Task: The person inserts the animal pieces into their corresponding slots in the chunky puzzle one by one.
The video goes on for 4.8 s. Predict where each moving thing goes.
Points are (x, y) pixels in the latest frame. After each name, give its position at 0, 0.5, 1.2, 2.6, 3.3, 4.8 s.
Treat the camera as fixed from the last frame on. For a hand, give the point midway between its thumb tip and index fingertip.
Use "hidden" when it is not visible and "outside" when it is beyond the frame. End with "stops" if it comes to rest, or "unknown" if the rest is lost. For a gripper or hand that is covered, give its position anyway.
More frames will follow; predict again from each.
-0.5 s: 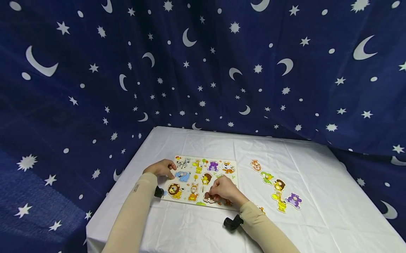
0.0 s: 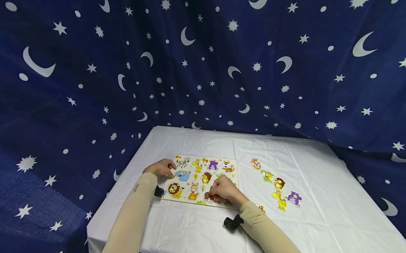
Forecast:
right hand: (214, 197) (214, 197) (214, 198) (243, 193) (269, 184) (286, 184)

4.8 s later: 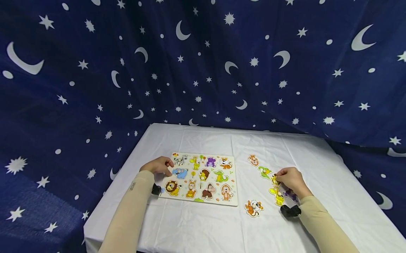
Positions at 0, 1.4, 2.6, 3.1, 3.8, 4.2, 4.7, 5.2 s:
brown and yellow hedgehog puzzle piece: (277, 180) (269, 175) (253, 174) (248, 175) (241, 174) (236, 174) (230, 175) (225, 175)
right hand: (283, 180) (276, 176) (259, 173) (253, 173) (246, 173) (241, 172) (235, 173) (229, 172)

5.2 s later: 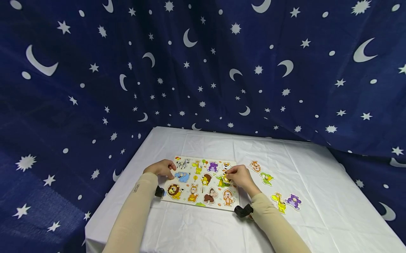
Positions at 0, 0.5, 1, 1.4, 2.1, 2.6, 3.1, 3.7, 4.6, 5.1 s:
brown and yellow hedgehog puzzle piece: (227, 179) (220, 181) (217, 181) (213, 180) (207, 180) stops
right hand: (231, 177) (225, 179) (221, 179) (218, 179) (212, 179) stops

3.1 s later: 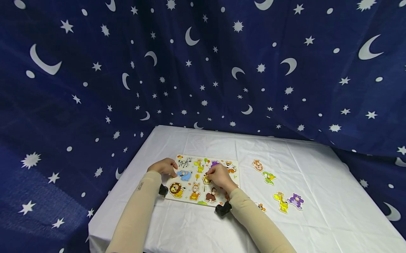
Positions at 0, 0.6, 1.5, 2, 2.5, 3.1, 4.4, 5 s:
right hand: (211, 178) (211, 179) (211, 179) (212, 178) (214, 180) (230, 183) (261, 209) (261, 211)

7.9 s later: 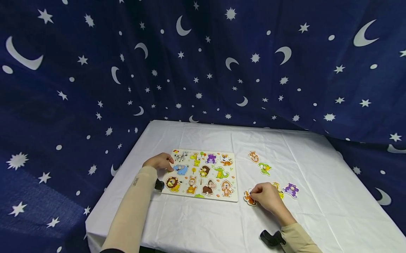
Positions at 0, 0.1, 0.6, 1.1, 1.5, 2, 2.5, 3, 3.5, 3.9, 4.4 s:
orange tiger puzzle piece: (251, 198) (251, 198) (250, 193) (248, 189) (247, 188) (244, 186) (241, 183) (240, 179) (238, 177) (237, 175) (235, 172)
right hand: (257, 199) (256, 198) (255, 194) (253, 191) (252, 190) (249, 187) (246, 184) (245, 179) (243, 177) (241, 174) (240, 172)

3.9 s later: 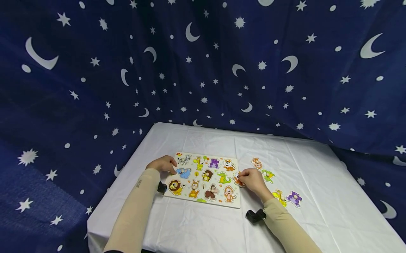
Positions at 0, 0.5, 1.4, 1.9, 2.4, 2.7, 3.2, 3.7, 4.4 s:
orange tiger puzzle piece: (240, 180) (239, 177) (234, 170) (233, 169) (231, 167) stops
right hand: (245, 180) (243, 177) (240, 172) (238, 169) (236, 167) (235, 166) stops

